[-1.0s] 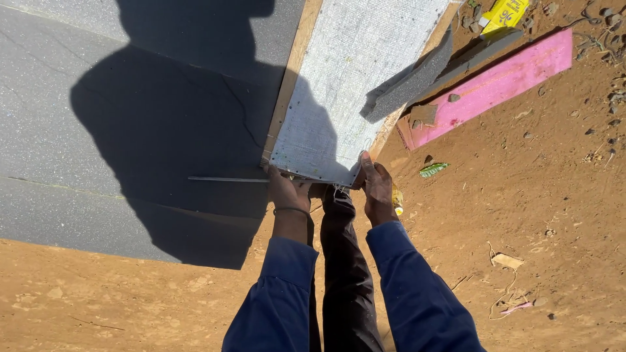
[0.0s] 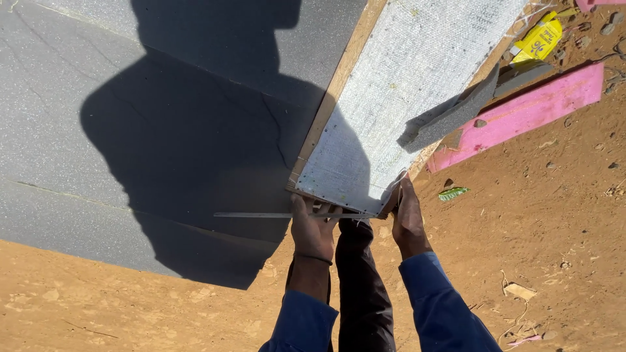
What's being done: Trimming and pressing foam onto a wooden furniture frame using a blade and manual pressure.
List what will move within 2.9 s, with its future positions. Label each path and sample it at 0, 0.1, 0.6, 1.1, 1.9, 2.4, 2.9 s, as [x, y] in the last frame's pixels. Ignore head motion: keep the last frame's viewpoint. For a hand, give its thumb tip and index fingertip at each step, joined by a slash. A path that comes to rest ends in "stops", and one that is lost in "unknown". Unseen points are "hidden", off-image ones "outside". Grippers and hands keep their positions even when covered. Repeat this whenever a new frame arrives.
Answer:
wooden furniture frame with foam and white sacking: [328, 98] [326, 97] [342, 79] hidden hidden hidden hidden
long thin metal blade: [289, 215] [285, 213] [251, 291] [387, 112] hidden hidden hidden
left hand: [293, 192]/[299, 190] [291, 195]/[301, 191] [291, 261]/[262, 249] outside/[488, 121] unknown
right hand: [410, 172]/[389, 183] [410, 177]/[390, 186] [434, 249]/[424, 249] outside unknown

